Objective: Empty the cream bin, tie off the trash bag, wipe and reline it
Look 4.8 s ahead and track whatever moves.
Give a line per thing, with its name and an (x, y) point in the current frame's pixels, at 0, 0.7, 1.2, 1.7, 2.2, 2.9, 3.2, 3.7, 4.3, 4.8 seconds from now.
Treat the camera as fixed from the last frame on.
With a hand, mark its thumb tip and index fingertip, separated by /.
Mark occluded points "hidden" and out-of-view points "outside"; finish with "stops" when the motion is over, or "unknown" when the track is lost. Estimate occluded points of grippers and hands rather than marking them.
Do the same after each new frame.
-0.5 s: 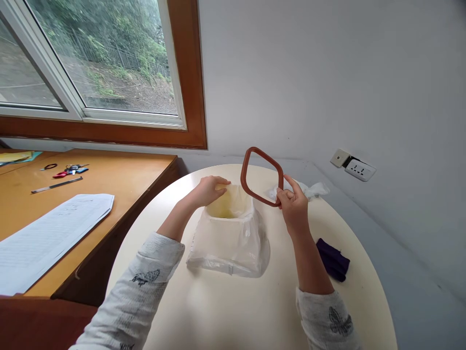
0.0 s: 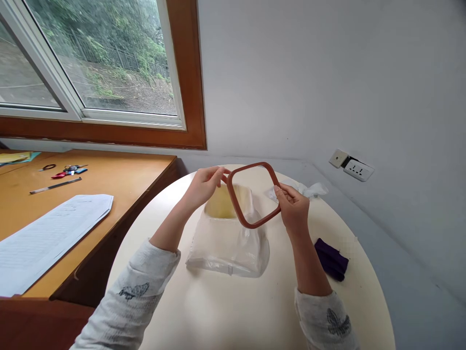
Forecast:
brown square rim ring: (254, 195) (253, 183) (237, 202) (230, 191) (231, 199) (228, 200) (228, 201) (229, 206) stops
left hand: (227, 169)/(233, 178) (229, 179)/(235, 168) (223, 171)/(226, 170) (219, 192)/(217, 172) (217, 200)/(219, 183) (209, 204)/(218, 188) (209, 205)/(219, 188) (210, 208)/(217, 196) (222, 222)/(224, 187) (223, 223)/(225, 188)
right hand: (277, 188)/(275, 184) (276, 192)/(280, 173) (264, 200)/(261, 178) (255, 197)/(252, 184) (252, 200)/(246, 192) (248, 198)/(244, 188) (249, 197)/(242, 189) (250, 201)/(245, 185) (241, 223)/(246, 186) (241, 226)/(248, 186)

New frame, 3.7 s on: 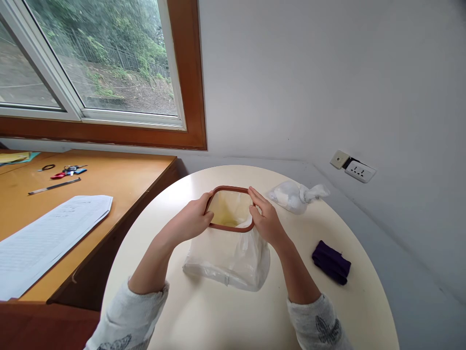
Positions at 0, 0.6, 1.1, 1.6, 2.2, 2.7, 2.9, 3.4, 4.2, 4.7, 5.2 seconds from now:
brown square rim ring: (230, 209) (230, 210) (230, 210) (230, 208) (229, 205) (243, 198) (247, 197) (261, 191) (258, 204) (315, 212) (325, 210)
cream plastic bin: (229, 222) (230, 223) (229, 224) (230, 222) (229, 219) (240, 209) (244, 209) (257, 206) (255, 218) (304, 226) (315, 224)
loose white bin liner: (229, 246) (228, 247) (228, 248) (227, 246) (223, 239) (234, 222) (234, 219) (249, 221) (249, 234) (290, 236) (301, 233)
left hand: (211, 211)/(218, 198) (224, 227)/(226, 190) (225, 228)/(227, 191) (212, 215)/(209, 185) (215, 221)/(216, 194) (230, 231)/(229, 229) (238, 249)/(240, 246) (234, 264)/(236, 272) (221, 250)/(230, 242) stops
right hand: (252, 205)/(247, 188) (243, 228)/(248, 188) (243, 230)/(250, 189) (257, 205)/(251, 193) (258, 218)/(247, 212) (242, 219)/(244, 218) (243, 216)/(244, 214) (254, 207)/(254, 203) (260, 225)/(260, 223) (322, 236)/(320, 232) (335, 232)/(331, 229)

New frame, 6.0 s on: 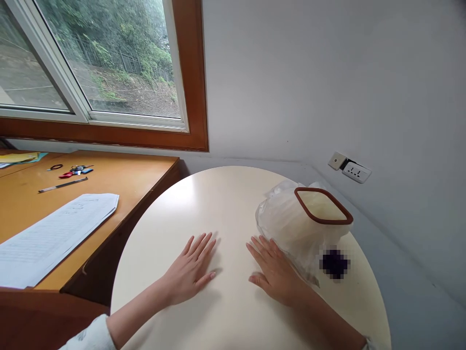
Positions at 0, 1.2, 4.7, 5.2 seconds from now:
brown square rim ring: (323, 206) (323, 206) (238, 207) (254, 195)
cream plastic bin: (314, 221) (314, 221) hidden (246, 228)
loose white bin liner: (299, 228) (299, 228) hidden (241, 252)
right hand: (252, 277)/(247, 246) (252, 274)/(246, 251) (249, 233)/(240, 231) (258, 228)/(250, 222)

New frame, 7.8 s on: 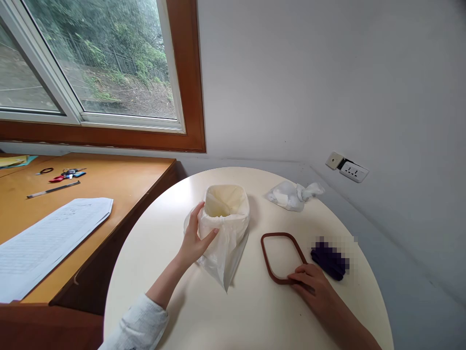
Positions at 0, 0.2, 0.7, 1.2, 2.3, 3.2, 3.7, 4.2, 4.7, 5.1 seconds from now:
loose white bin liner: (221, 231) (222, 232) (220, 233) (219, 229) (225, 208) (218, 174) (216, 181) (223, 171) (209, 173) (185, 177)
left hand: (217, 228)/(203, 202) (206, 227)/(200, 203) (191, 227)/(186, 217) (196, 213)/(194, 213) (154, 202)/(162, 194) (118, 148)/(107, 148) (153, 133)/(183, 130) (223, 167)/(222, 167) (214, 153)/(199, 163) (169, 144)/(147, 155)
right hand: (294, 284)/(289, 279) (294, 286)/(288, 278) (281, 253)/(280, 258) (246, 217)/(250, 218) (293, 201)/(293, 194) (305, 157)/(305, 154) (289, 140)/(284, 139) (254, 149)/(245, 143) (205, 202)/(210, 190) (223, 186)/(222, 186)

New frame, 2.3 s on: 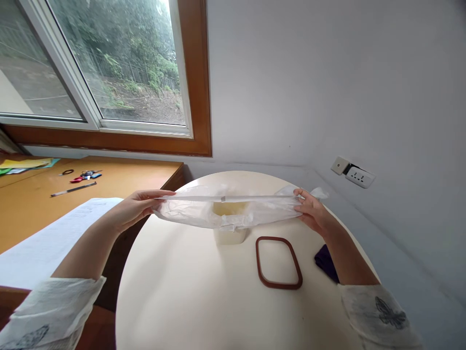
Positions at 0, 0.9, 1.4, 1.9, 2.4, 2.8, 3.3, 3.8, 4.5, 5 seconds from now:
loose white bin liner: (230, 208) (223, 176) (222, 182) (229, 174) (217, 175) (195, 178) (203, 189) (204, 189) (188, 212) (181, 220)
left hand: (165, 201)/(172, 194) (137, 152)/(128, 152) (169, 139)/(194, 137) (229, 170)/(228, 170) (221, 157)/(207, 166) (183, 148)/(165, 158) (152, 190)/(163, 172) (176, 194)/(149, 153) (191, 212)/(204, 194) (183, 226)/(196, 211)
right hand: (295, 204)/(296, 197) (306, 161)/(307, 159) (291, 145)/(286, 144) (257, 153)/(249, 148) (211, 202)/(217, 192) (228, 187)/(228, 188) (254, 179)/(240, 170) (240, 178)/(228, 182) (233, 178)/(221, 182) (237, 178)/(229, 178)

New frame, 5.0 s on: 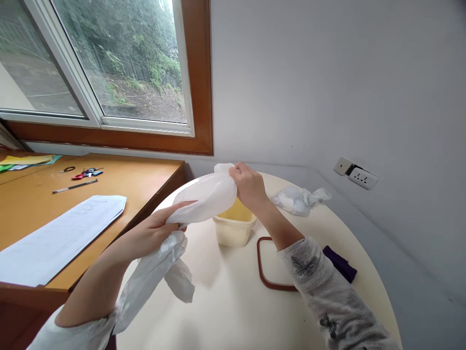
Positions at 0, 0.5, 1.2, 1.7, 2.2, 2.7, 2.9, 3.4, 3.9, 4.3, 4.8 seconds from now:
brown square rim ring: (280, 262) (280, 262) (280, 262) (280, 262) (280, 262) (239, 263) (220, 251) (212, 243) (227, 254) (245, 261) (268, 257)
cream plastic bin: (234, 220) (234, 220) (236, 214) (244, 201) stops
loose white bin liner: (182, 221) (180, 224) (178, 227) (177, 227) (174, 231) stops
right hand: (239, 178)/(231, 178) (245, 178)/(241, 170) (241, 226)/(241, 224) (248, 209)/(248, 203) (280, 285)/(282, 280) (243, 288)/(243, 290) (221, 276)/(223, 278) (210, 265)/(212, 265) (221, 281)/(223, 281) (244, 288)/(245, 293) (270, 285)/(270, 290)

